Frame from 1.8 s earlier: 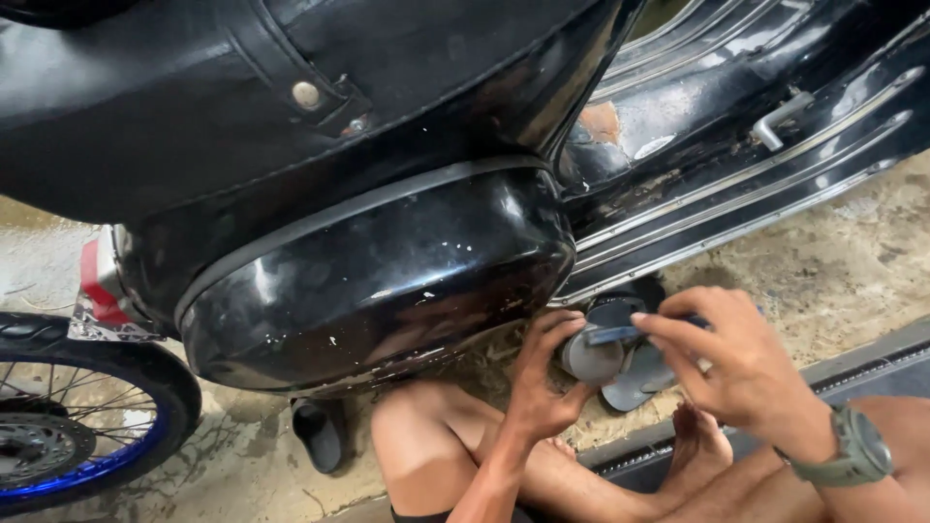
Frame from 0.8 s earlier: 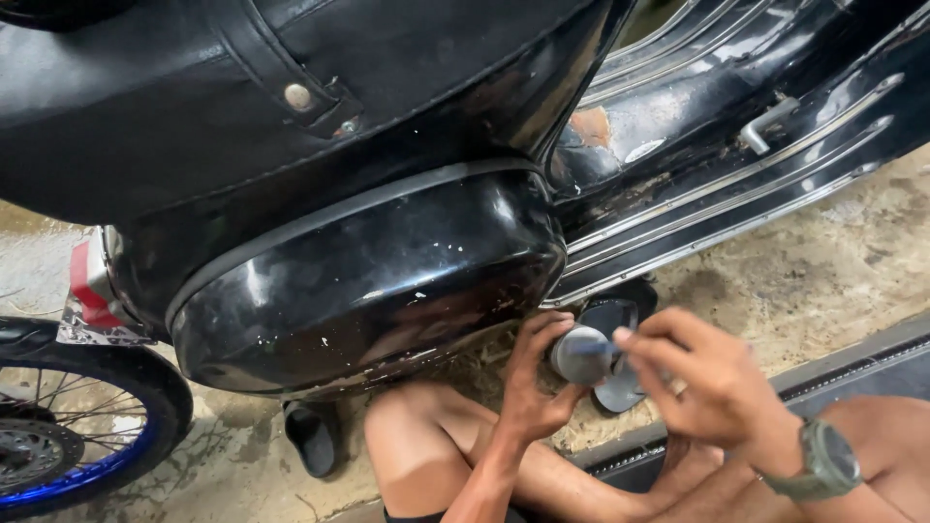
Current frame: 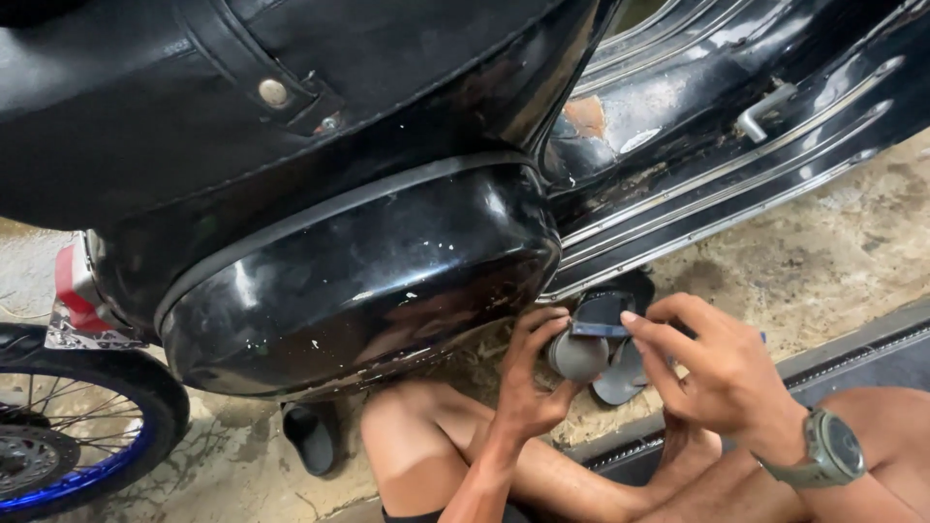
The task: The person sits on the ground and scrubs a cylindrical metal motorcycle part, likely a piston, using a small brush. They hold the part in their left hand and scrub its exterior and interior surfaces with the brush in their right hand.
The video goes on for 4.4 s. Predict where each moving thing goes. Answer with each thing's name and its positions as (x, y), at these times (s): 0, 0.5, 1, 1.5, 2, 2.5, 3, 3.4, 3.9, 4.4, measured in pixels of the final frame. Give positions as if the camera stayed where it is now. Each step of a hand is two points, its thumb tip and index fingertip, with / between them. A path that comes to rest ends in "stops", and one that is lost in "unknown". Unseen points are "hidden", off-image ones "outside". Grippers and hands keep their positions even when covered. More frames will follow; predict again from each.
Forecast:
silver metal piston: (577, 354) (577, 353) (573, 355) (573, 360) (574, 361) (570, 358) (569, 356) (565, 354) (549, 352) (555, 359)
blue-handled toothbrush: (666, 333) (657, 345) (688, 317) (640, 346) (649, 335) (660, 321) (647, 335) (655, 322) (649, 319) (647, 322)
left hand: (591, 377)/(568, 324) (587, 377)/(570, 326) (593, 378)/(563, 327) (604, 378)/(574, 325) (605, 369)/(568, 324) (605, 362)/(562, 320) (596, 365)/(562, 321) (599, 361)/(556, 317) (586, 367)/(532, 316) (591, 374)/(543, 322)
right hand: (649, 345)/(627, 322) (622, 347)/(628, 350) (672, 325)/(669, 304) (620, 375)/(599, 356) (618, 365)/(611, 353) (631, 351)/(617, 335) (614, 362)/(606, 358) (622, 346)/(611, 336) (615, 355)/(608, 341) (600, 352)/(610, 352)

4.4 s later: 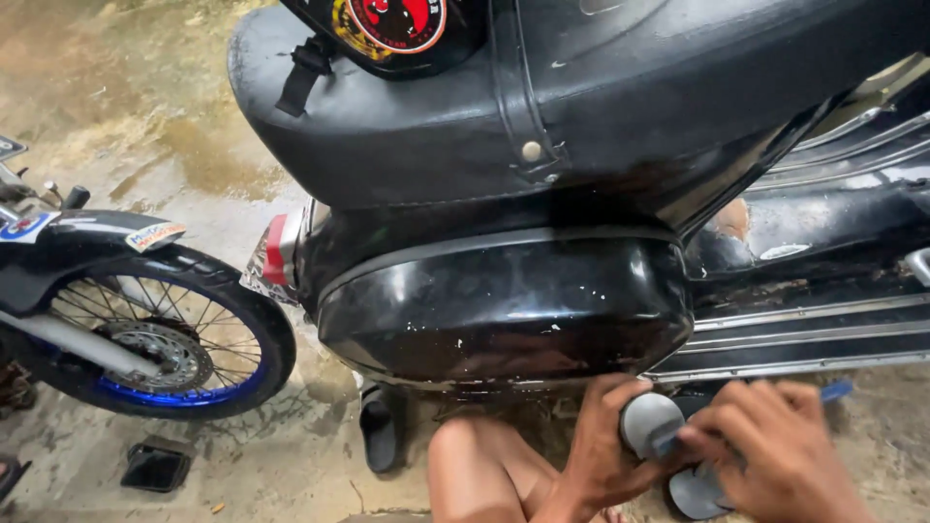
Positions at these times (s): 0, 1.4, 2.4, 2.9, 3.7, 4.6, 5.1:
blue-handled toothbrush: (753, 417) (768, 382) (755, 392) (756, 391) (769, 386) (773, 389) (781, 382)
left hand: (686, 451)/(647, 385) (675, 465)/(654, 387) (686, 484)/(665, 392) (684, 486)/(666, 385) (663, 476)/(664, 389) (643, 443)/(661, 379) (650, 454)/(660, 382)
right hand: (694, 434)/(705, 436) (711, 403)/(717, 403) (706, 425)/(710, 418) (707, 417)/(708, 414) (726, 410)/(727, 404) (723, 414)/(725, 408) (731, 402)/(734, 396)

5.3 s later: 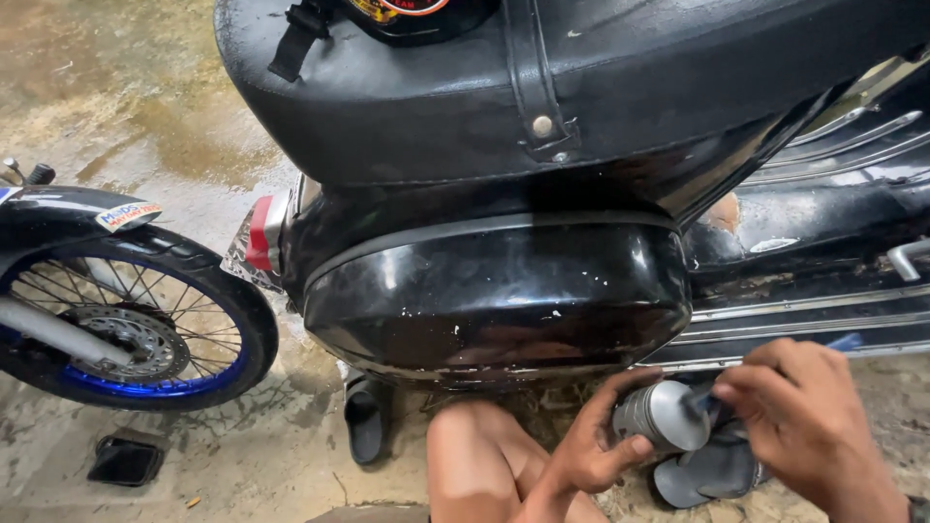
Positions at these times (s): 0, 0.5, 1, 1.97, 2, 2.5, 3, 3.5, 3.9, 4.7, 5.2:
blue-handled toothbrush: (770, 372) (760, 381) (760, 386) (757, 399) (763, 394) (757, 392) (760, 397) (777, 391) (761, 393) (756, 406) (758, 398)
left hand: (648, 446)/(654, 375) (645, 451)/(649, 374) (648, 454)/(647, 375) (649, 460)/(649, 379) (648, 459)/(649, 379) (647, 456)/(645, 376) (649, 456)/(657, 389) (646, 458)/(662, 392) (638, 453)/(656, 393) stops
right hand: (726, 392)/(729, 389) (725, 404)/(714, 406) (718, 414)/(714, 408) (716, 419)/(720, 410) (718, 421)/(718, 409) (717, 423)/(716, 420) (709, 427)/(713, 421) (738, 414)/(737, 407) (718, 420)/(722, 417) (712, 429)/(713, 426) (714, 414)/(715, 411)

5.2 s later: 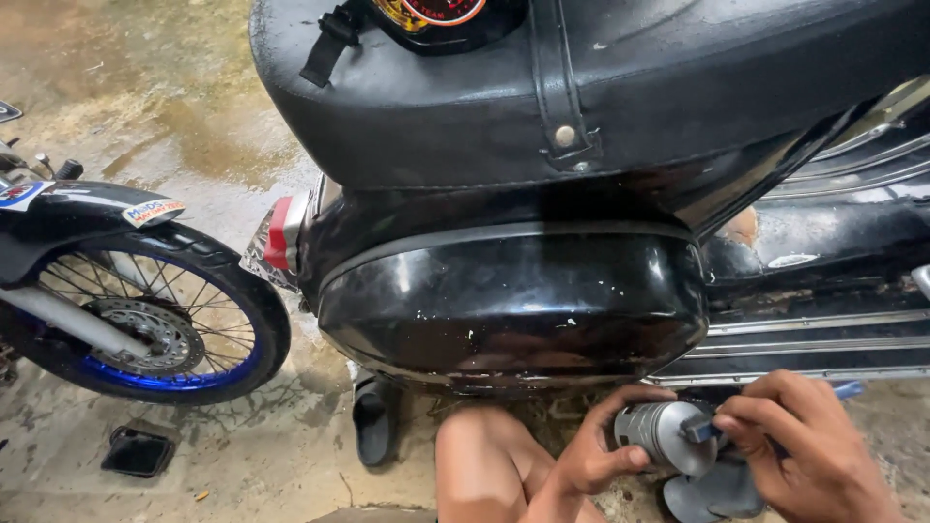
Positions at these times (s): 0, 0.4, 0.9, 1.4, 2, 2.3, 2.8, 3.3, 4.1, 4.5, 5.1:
silver metal piston: (666, 434) (664, 433) (664, 434) (638, 422) (650, 424) (641, 417) (643, 416) (641, 413) (670, 468) (652, 421) (647, 408)
blue-handled toothbrush: (773, 410) (768, 410) (768, 412) (748, 444) (779, 385) (788, 386) (784, 386) (771, 387) (811, 365) (825, 377) (749, 407)
left hand: (644, 459)/(668, 399) (643, 454)/(667, 395) (643, 454)/(666, 396) (591, 409)/(636, 383) (613, 439)/(654, 388) (601, 432)/(643, 383) (604, 431)/(642, 380) (603, 430)/(637, 379) (619, 483)/(677, 425) (614, 438)/(650, 382) (619, 430)/(641, 373)
right hand: (728, 425)/(729, 422) (726, 426)/(728, 421) (726, 427)/(727, 423) (729, 434)/(701, 348) (783, 392)/(768, 357) (803, 396)/(780, 359) (803, 398)/(779, 363) (788, 404)/(758, 371) (826, 330)/(794, 314) (825, 344)/(765, 329) (735, 424)/(727, 398)

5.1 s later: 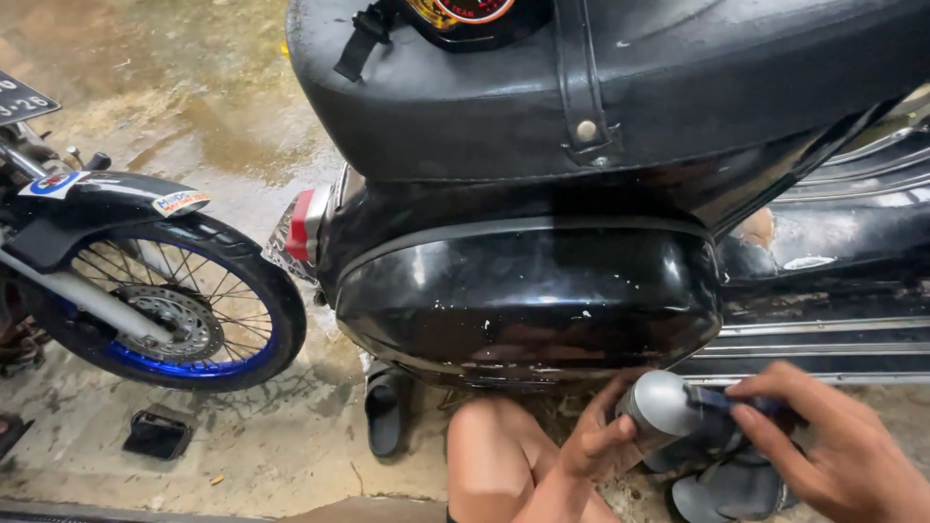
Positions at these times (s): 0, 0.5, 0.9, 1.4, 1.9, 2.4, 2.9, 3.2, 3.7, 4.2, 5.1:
silver metal piston: (658, 405) (671, 420) (674, 420) (659, 412) (660, 418) (659, 416) (656, 416) (660, 417) (661, 419) (663, 423) (664, 426)
blue-handled toothbrush: (763, 407) (785, 399) (785, 403) (786, 382) (785, 381) (763, 390) (758, 400) (758, 401) (776, 391) (783, 386) (776, 406)
left hand: (629, 425)/(653, 371) (641, 438)/(665, 385) (648, 442)/(673, 386) (636, 432)/(657, 376) (643, 447)/(659, 382) (649, 451)/(656, 382) (646, 454)/(651, 382) (650, 457)/(654, 385) (648, 457)/(657, 383) (657, 466)/(658, 389) (660, 471)/(659, 397)
right hand: (748, 423)/(740, 398) (754, 428)/(733, 409) (764, 436)/(738, 416) (753, 409)/(732, 391) (751, 409)/(730, 397) (730, 425)/(714, 411) (734, 436)/(706, 419) (734, 434)/(708, 421) (748, 421)/(724, 406) (752, 415)/(733, 398) (741, 430)/(719, 414)

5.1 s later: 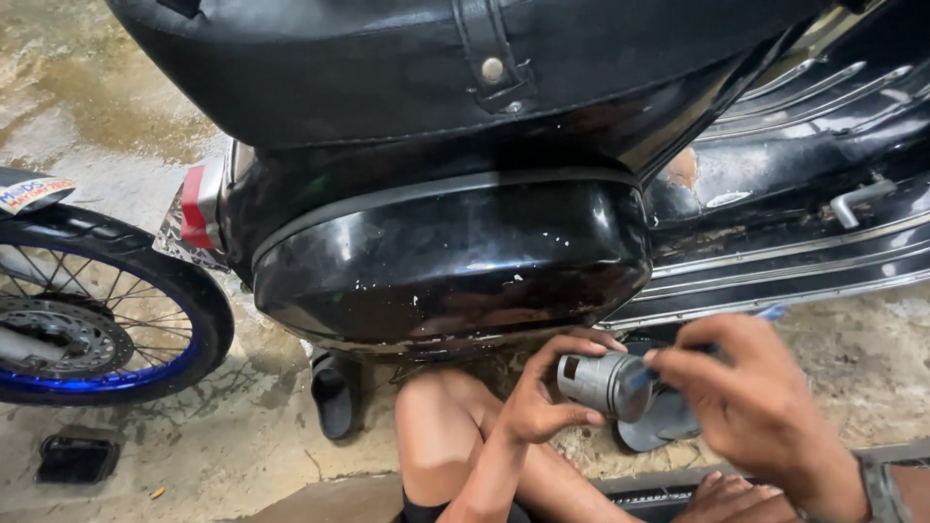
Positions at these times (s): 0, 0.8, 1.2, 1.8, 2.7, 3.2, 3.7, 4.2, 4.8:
blue-handled toothbrush: (705, 349) (709, 343) (710, 343) (714, 341) (696, 366) (698, 368) (698, 372) (701, 381) (696, 382)
left hand: (602, 426)/(596, 354) (599, 428)/(597, 353) (600, 428)/(597, 341) (588, 411)/(583, 314) (582, 400)/(587, 321) (581, 394)/(587, 321) (581, 392)/(588, 323) (587, 396)/(590, 329) (584, 386)/(582, 329)
right hand: (674, 376)/(653, 364) (693, 372)/(664, 360) (691, 379)/(668, 358) (689, 371)/(672, 354) (670, 389)/(657, 364) (665, 396)/(659, 366) (666, 400)/(651, 367) (663, 402)/(653, 379) (656, 403)/(649, 386)

